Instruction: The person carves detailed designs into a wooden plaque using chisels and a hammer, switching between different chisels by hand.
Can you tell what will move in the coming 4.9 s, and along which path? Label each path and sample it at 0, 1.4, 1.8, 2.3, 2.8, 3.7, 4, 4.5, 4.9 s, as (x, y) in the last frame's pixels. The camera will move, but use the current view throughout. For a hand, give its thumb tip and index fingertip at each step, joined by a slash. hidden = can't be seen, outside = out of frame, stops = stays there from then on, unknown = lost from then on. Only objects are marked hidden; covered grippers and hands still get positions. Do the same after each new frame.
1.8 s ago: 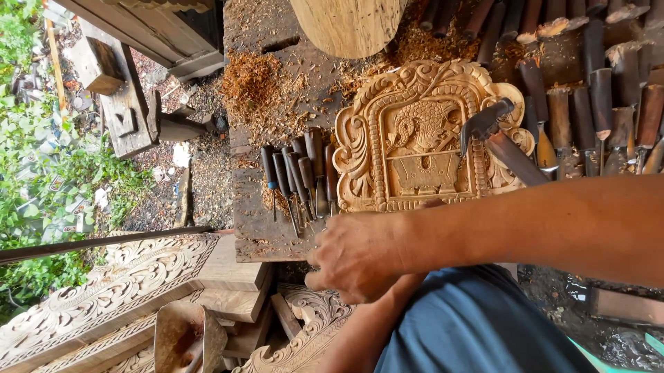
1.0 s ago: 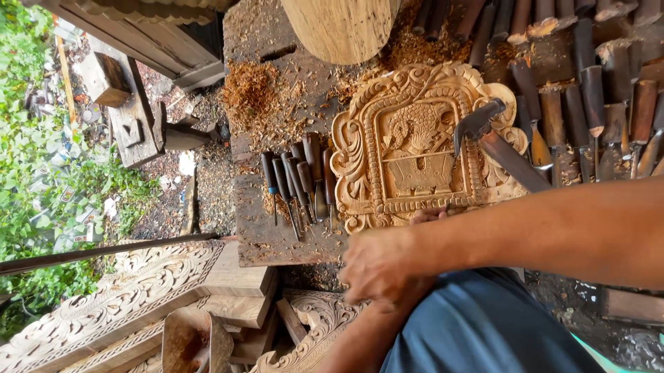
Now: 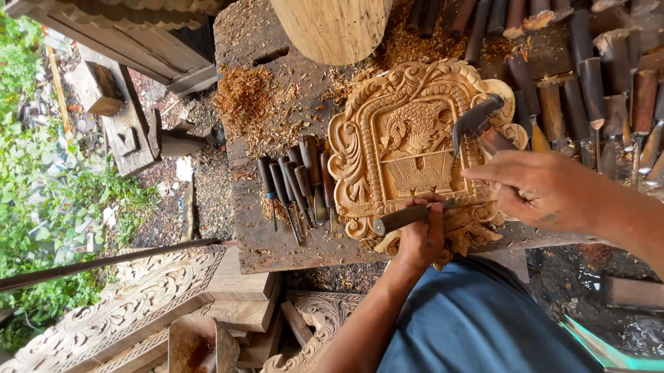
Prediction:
narrow chisel with dark brown handle: (413, 214) (382, 228) (383, 218) (384, 204) (385, 192) (387, 133) stops
left hand: (439, 207)/(431, 203) (444, 211)/(438, 207) (439, 214)/(433, 210) (419, 212)/(417, 209) (387, 206)/(390, 203) (291, 201)/(291, 195) (311, 199)/(310, 194) (384, 191)/(382, 188) (398, 191)/(394, 189)
right hand: (495, 197)/(461, 172) (377, 218)/(354, 215) (343, 239)/(335, 231) (350, 230)/(341, 222) (431, 263)/(415, 235) (526, 172)/(525, 145) (625, 176)/(623, 166) (658, 115)/(661, 104) (592, 138)/(591, 131)

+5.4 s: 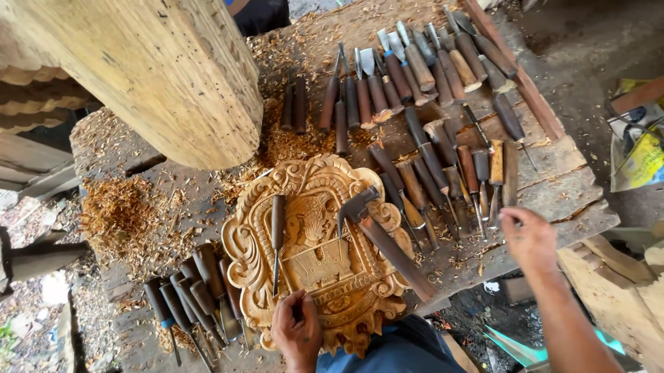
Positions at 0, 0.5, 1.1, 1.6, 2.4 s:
claw hammer with wooden handle: (380, 238) (380, 238) (380, 238) (375, 228) (510, 327)
chisel with reddish-brown handle: (472, 182) (472, 182) (357, 261) (361, 292) (400, 361)
left hand: (305, 296)/(301, 293) (309, 293)/(305, 290) (359, 277)/(363, 264) (349, 307)/(357, 288) outside/(402, 356)
right hand: (500, 216)/(501, 210) (487, 223)/(494, 218) (391, 305)/(395, 303) (376, 260)/(388, 231) (478, 331)/(482, 322)

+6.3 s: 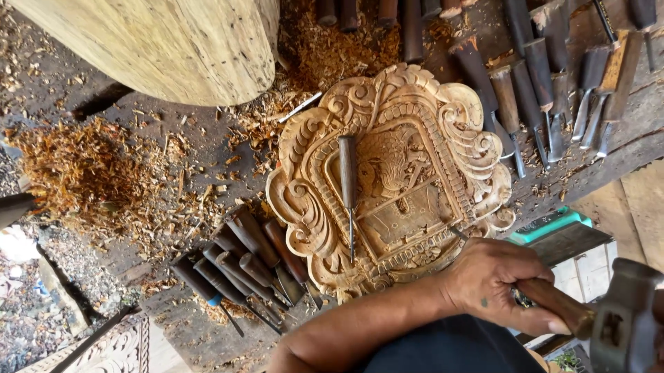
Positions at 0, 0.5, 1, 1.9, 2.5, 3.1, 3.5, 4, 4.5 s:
claw hammer with wooden handle: (628, 321) hidden hidden (602, 231) (593, 181) (556, 222) (552, 261) (578, 265) (560, 264)
chisel with reddish-brown handle: (531, 290) (544, 319) (547, 328) (437, 259) (413, 199) (440, 204) hidden hidden hidden
left hand: (558, 341)/(541, 298) (560, 367)/(536, 320) outside/(543, 332) (465, 265)/(443, 254) (434, 216)/(433, 202) (438, 217)/(441, 185) (436, 233)/(452, 208) (436, 222)/(447, 195) (447, 231)/(451, 215)

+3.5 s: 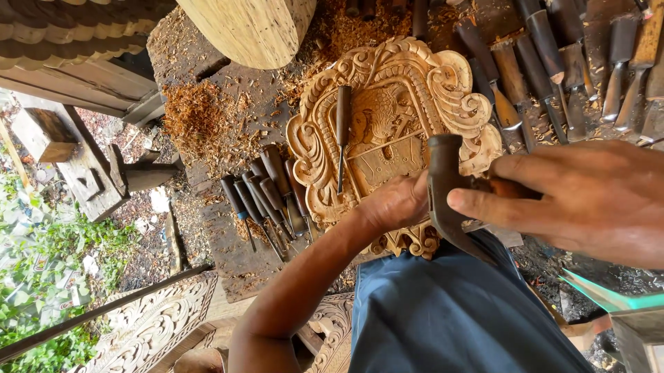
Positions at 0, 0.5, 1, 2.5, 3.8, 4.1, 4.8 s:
claw hammer with wooden handle: (482, 195) (490, 188) (492, 200) (538, 179) hidden hidden hidden
narrow chisel with dark brown handle: (342, 136) (342, 136) (342, 136) (342, 136) (352, 135) (343, 147) (367, 195)
chisel with reddish-brown handle: hidden hidden hidden (401, 226) (535, 75) stops
left hand: (430, 201)/(437, 170) (431, 190)/(434, 159) (436, 197)/(435, 177) (415, 217)/(411, 208) (352, 166)/(344, 160) (368, 175)/(368, 177) (405, 191)/(392, 182)
right hand: (527, 229)/(445, 200) (527, 218)/(456, 194) (541, 223)/(458, 210) (566, 187)/(537, 159) unknown

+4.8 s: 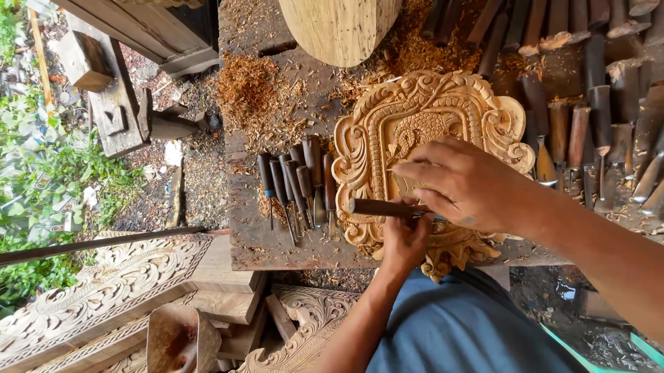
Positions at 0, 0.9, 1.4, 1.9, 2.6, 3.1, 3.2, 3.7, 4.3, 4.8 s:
narrow chisel with dark brown handle: (396, 210) (412, 196) (413, 202) (421, 205) (419, 202) (414, 197) (415, 197) (423, 201) (517, 295) (541, 290)
left hand: (428, 216)/(418, 204) (432, 200)/(424, 186) (440, 203)/(435, 195) (440, 204)/(433, 198) (442, 210)/(440, 214) (443, 206)/(438, 205) (444, 206)/(437, 204) (449, 211)/(440, 201) (488, 283)/(516, 274) (496, 263)/(503, 231)
right hand: (417, 199)/(398, 173) (306, 183)/(304, 176) (305, 183)/(308, 177) (298, 183)/(289, 179) (339, 202)/(360, 204) (303, 182)/(333, 188) (303, 181)/(329, 185) (337, 196)/(366, 202) (552, 258)/(528, 264) (545, 318)/(550, 285)

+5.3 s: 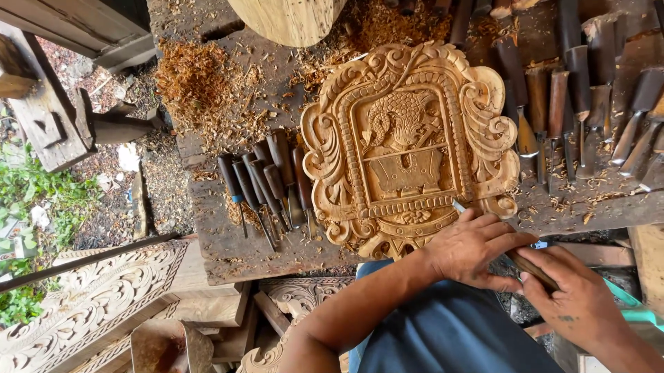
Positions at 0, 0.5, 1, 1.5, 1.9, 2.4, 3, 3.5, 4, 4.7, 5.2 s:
narrow chisel with dark brown handle: (516, 256) (519, 249) (517, 250) (508, 255) (500, 255) (500, 255) hidden hidden (402, 184) (398, 186) (371, 218)
left hand: (517, 292)/(533, 236) (523, 275)/(531, 228) (524, 261)/(527, 224) (508, 274)/(521, 234) (500, 273)/(513, 236) (498, 269)/(506, 231) (422, 202)/(421, 194) (420, 189)/(424, 191) (423, 189)/(415, 185) (426, 189)/(415, 186) (397, 239)/(406, 233)
right hand: (524, 280)/(520, 249) (539, 275)/(528, 244) (541, 277)/(525, 244) (527, 289)/(518, 251) (520, 294)/(515, 253) (531, 277)/(509, 247) (373, 211)/(337, 185) (300, 195)/(283, 197) (316, 198)/(323, 195) (291, 190)/(258, 184) (440, 178)/(404, 168)

